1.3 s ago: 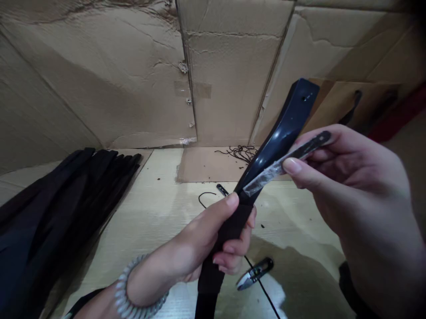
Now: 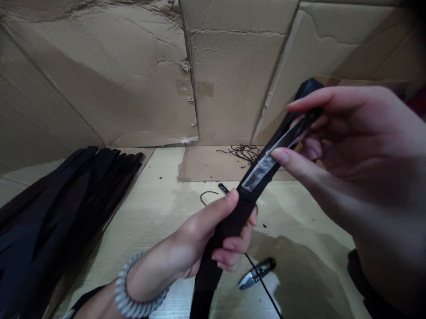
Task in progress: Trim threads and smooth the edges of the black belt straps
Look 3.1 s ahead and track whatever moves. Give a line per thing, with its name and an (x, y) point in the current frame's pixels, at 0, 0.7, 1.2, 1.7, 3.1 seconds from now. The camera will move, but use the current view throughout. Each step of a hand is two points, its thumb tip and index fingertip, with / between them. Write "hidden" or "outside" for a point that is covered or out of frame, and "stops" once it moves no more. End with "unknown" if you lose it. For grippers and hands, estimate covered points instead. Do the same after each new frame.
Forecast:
tape-wrapped metal tweezers: (280, 152) (274, 155) (272, 158) (278, 159) (320, 148)
left hand: (237, 189)/(252, 224) (235, 189)/(250, 223) (234, 187)/(250, 223) (236, 189)/(251, 224) (225, 182)/(248, 228)
right hand: (272, 153)/(282, 108) (270, 156)/(277, 113) (269, 159)/(277, 119) (276, 157)/(287, 112) (322, 134)/(341, 94)

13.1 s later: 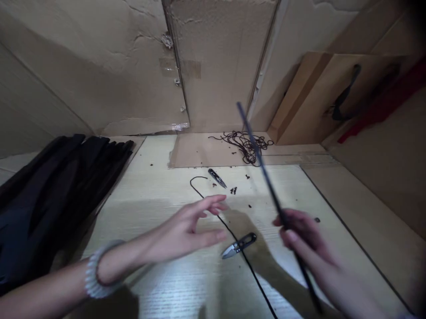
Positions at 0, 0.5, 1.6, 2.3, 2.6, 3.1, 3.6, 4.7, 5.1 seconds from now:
curved black strap: hidden (183, 215) (179, 215) (175, 213) (172, 187) (189, 140) (222, 129) (215, 136) (224, 140)
black thread snips with silver blades: (239, 245) (238, 247) (248, 209) stops
long dark cord: (233, 237) (233, 237) (233, 237) (224, 242) (222, 217) hidden hidden hidden hidden
left hand: (226, 226)/(229, 198) (202, 197)/(203, 198) (197, 200)/(204, 197) (188, 189)/(197, 191) (177, 170)/(195, 166) (189, 122)/(191, 112) (216, 141)/(223, 146) (218, 138)/(220, 149) (218, 140)/(228, 160)

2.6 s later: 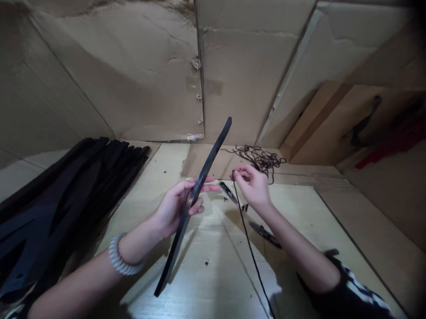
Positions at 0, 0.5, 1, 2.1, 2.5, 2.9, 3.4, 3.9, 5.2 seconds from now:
curved black strap: (192, 199) (221, 160) (252, 152) (245, 158) (255, 164) (253, 160) (252, 157) (256, 155) (244, 164)
long dark cord: (248, 241) (265, 237) hidden hidden hidden hidden hidden hidden hidden
left hand: (199, 183)/(215, 180) (225, 144)/(224, 134) (247, 163)/(251, 168) (250, 162)/(248, 170) (252, 164)/(256, 182) (260, 175)/(261, 175) (252, 166)/(260, 165) (260, 176)/(266, 161) (247, 172)/(249, 147)
right hand: (231, 170)/(231, 171) (222, 201)/(231, 190) (237, 185)/(247, 172) (262, 192)/(271, 183) (258, 189)/(269, 183) (261, 185)/(274, 181) (251, 182)/(250, 186) (254, 180)/(253, 186) (256, 186)/(257, 190)

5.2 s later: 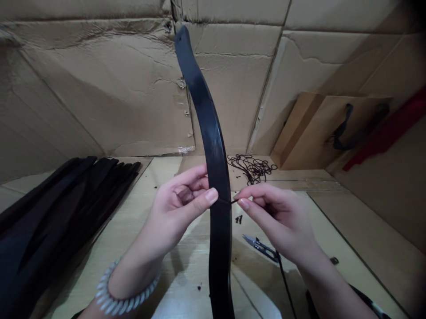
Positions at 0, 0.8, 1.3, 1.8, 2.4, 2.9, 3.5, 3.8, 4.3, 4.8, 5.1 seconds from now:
curved black strap: (219, 182) (225, 183) (223, 179) (214, 180) (204, 168) (212, 166) (220, 177) (225, 180) (229, 190) (224, 188) (223, 186)
long dark cord: (283, 275) (271, 306) (269, 302) (239, 278) (273, 304) (286, 272) (277, 258) (273, 260) (272, 260) (268, 266) (269, 265)
left hand: (222, 190)/(223, 164) (234, 197)/(235, 168) (228, 193)/(217, 157) (223, 190)/(211, 158) (219, 181)/(203, 157) (226, 187)/(216, 157) (227, 194)/(226, 158) (230, 194)/(227, 161) (233, 203)/(241, 173) (232, 232)/(243, 181) (229, 229)/(238, 171)
right hand: (236, 202)/(237, 207) (212, 207)/(212, 207) (213, 210)/(216, 210) (209, 209)/(211, 215) (216, 206)/(210, 208) (237, 186)/(232, 186) (232, 197)/(235, 200) (229, 206)/(235, 198) (225, 207)/(222, 183) (222, 203)/(232, 181) (222, 201)/(232, 179)

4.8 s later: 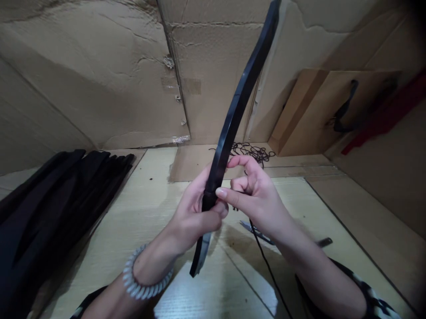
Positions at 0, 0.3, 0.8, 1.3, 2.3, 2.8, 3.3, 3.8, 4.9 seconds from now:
curved black strap: (216, 175) (216, 172) (219, 173) (245, 213) (240, 229) (241, 231) (235, 234) (238, 229) (233, 233)
long dark cord: (262, 253) (263, 252) (264, 260) outside (250, 288) (248, 284) (248, 279) (249, 280) (243, 281)
left hand: (225, 220)/(236, 166) (222, 217)/(231, 155) (232, 216)/(238, 165) (216, 253)/(215, 242) (217, 272)/(228, 289) (221, 281)/(229, 295) (212, 279)/(219, 313) (221, 269)/(220, 274) (218, 277)/(203, 305)
right hand: (214, 191)/(226, 167) (215, 189)/(225, 165) (216, 191)/(219, 194) (232, 237)/(235, 236) (227, 250)/(222, 241) (225, 255)/(226, 251) (228, 253)/(217, 244) (228, 243)/(220, 236) (224, 249)/(217, 247)

